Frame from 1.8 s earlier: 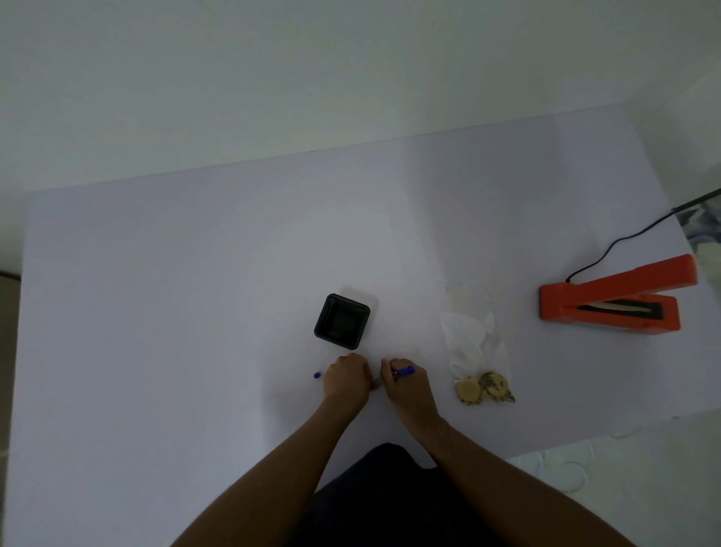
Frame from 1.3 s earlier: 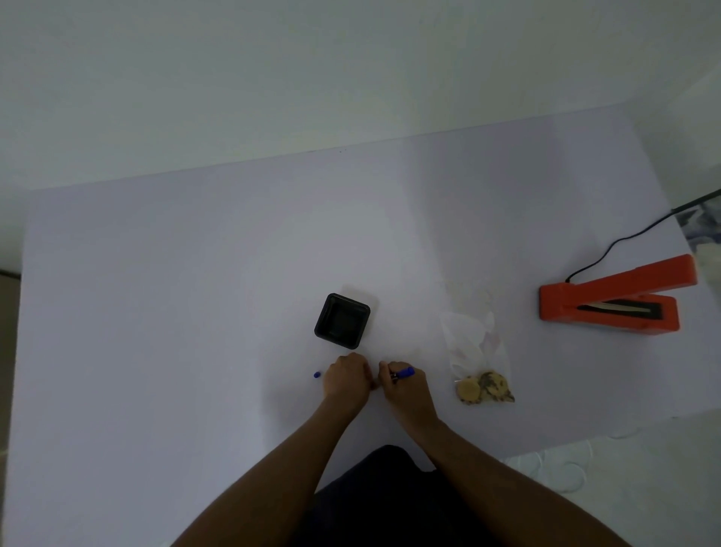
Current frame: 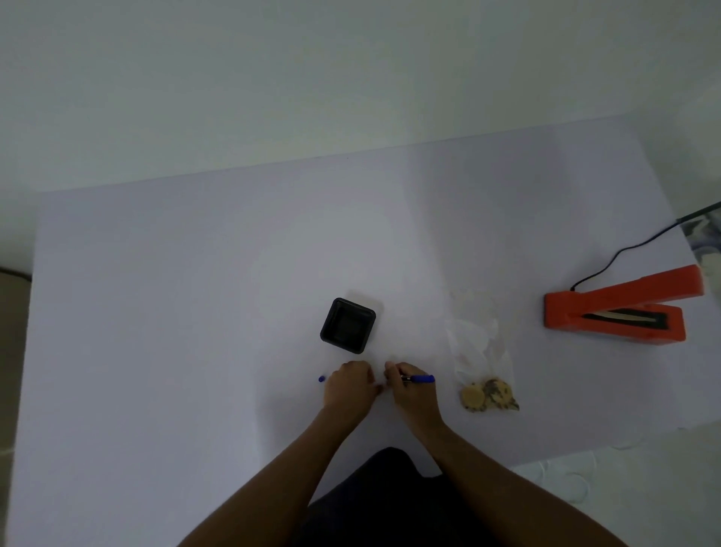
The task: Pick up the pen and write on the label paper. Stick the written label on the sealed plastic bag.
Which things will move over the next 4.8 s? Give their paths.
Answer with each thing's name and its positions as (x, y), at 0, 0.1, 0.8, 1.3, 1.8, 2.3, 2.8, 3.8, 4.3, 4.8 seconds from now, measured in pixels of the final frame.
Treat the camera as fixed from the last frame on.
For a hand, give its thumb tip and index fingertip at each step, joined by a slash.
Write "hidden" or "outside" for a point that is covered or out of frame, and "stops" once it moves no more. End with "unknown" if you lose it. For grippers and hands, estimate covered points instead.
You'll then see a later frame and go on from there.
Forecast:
blue marker pen: (415, 378) (419, 379) (396, 361) (413, 345) (425, 328) (398, 314) (338, 328) (325, 238) stops
small blue pen cap: (322, 379) (324, 377) (343, 355) (355, 337) (366, 335) (351, 329) (332, 284) (307, 226) stops
black mesh pen holder: (348, 326) (348, 326) (348, 326) (348, 326) (348, 326) (348, 326) (348, 326) (331, 245) stops
small white label sticker: (382, 380) (396, 383) (396, 383) (396, 383) (396, 383) (396, 383) (396, 383) (396, 383) (412, 380) (426, 377)
left hand: (382, 380)/(368, 383) (363, 375)/(352, 371) (328, 356)/(344, 358) (337, 340)/(361, 344) (351, 327)/(366, 360) (339, 321)/(347, 357) (314, 313)/(301, 327) (327, 256)/(303, 239) (410, 370)/(403, 374) (423, 372)/(408, 372)
right hand: (389, 368)/(390, 385) (394, 366)/(395, 385) (391, 333)/(358, 349) (405, 311)/(363, 329) (399, 301)/(396, 335) (371, 290)/(366, 318) (366, 335)/(370, 338) (355, 251)/(352, 247) (432, 366)/(420, 350) (450, 398)/(442, 377)

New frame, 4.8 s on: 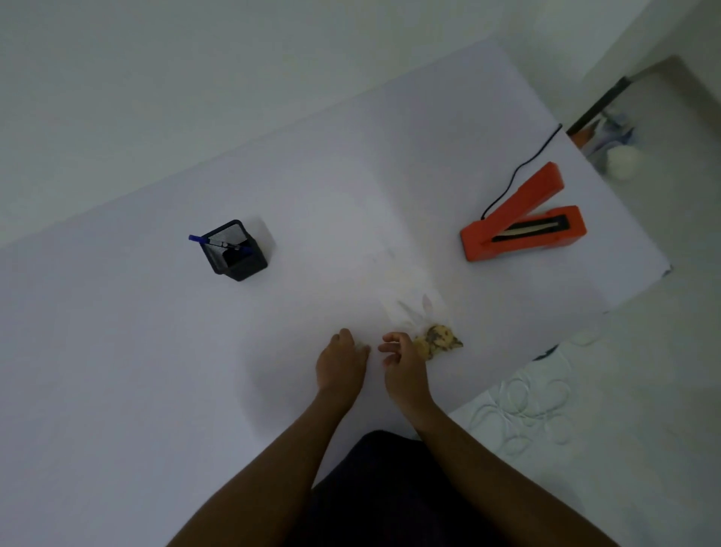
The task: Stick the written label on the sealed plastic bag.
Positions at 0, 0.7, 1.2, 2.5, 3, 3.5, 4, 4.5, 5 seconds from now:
small white label sticker: (363, 346) (356, 348) (352, 349) (408, 306) stops
left hand: (365, 342)/(352, 347) (357, 335)/(350, 341) (340, 344)/(342, 356) (399, 317)/(392, 313) (402, 309)/(401, 312) (408, 304)/(398, 313) stops
right hand: (396, 357)/(384, 340) (392, 352)/(380, 335) (378, 358)/(361, 337) (417, 305)/(418, 309) (421, 308)/(424, 313) (422, 307)/(422, 311) (410, 301)/(434, 292) (419, 299)/(435, 293) (418, 297)/(433, 293)

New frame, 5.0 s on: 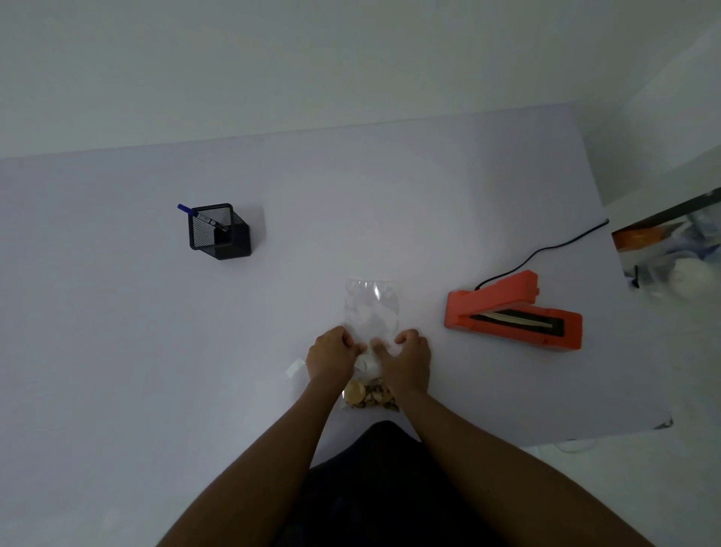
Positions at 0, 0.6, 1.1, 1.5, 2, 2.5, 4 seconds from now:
small white label sticker: (368, 346) (372, 353) (372, 351) (372, 352) (363, 279) (350, 219) (394, 217)
clear plastic bag of snacks: (371, 359) (371, 359) (371, 359) (371, 359) (363, 290) (353, 232) (393, 232)
orange heat sealer: (513, 314) (513, 314) (513, 314) (513, 314) (513, 314) (513, 314) (522, 275)
left hand: (365, 344)/(350, 350) (361, 352)/(349, 351) (363, 349)/(349, 350) (338, 365)/(331, 373) (340, 313)/(335, 304) (340, 253)/(336, 254) (489, 260)/(477, 262)
right hand: (378, 342)/(395, 344) (382, 354)/(395, 345) (380, 348)/(396, 346) (412, 363)/(410, 376) (384, 309)/(380, 316) (381, 249)/(373, 261) (552, 318)/(571, 286)

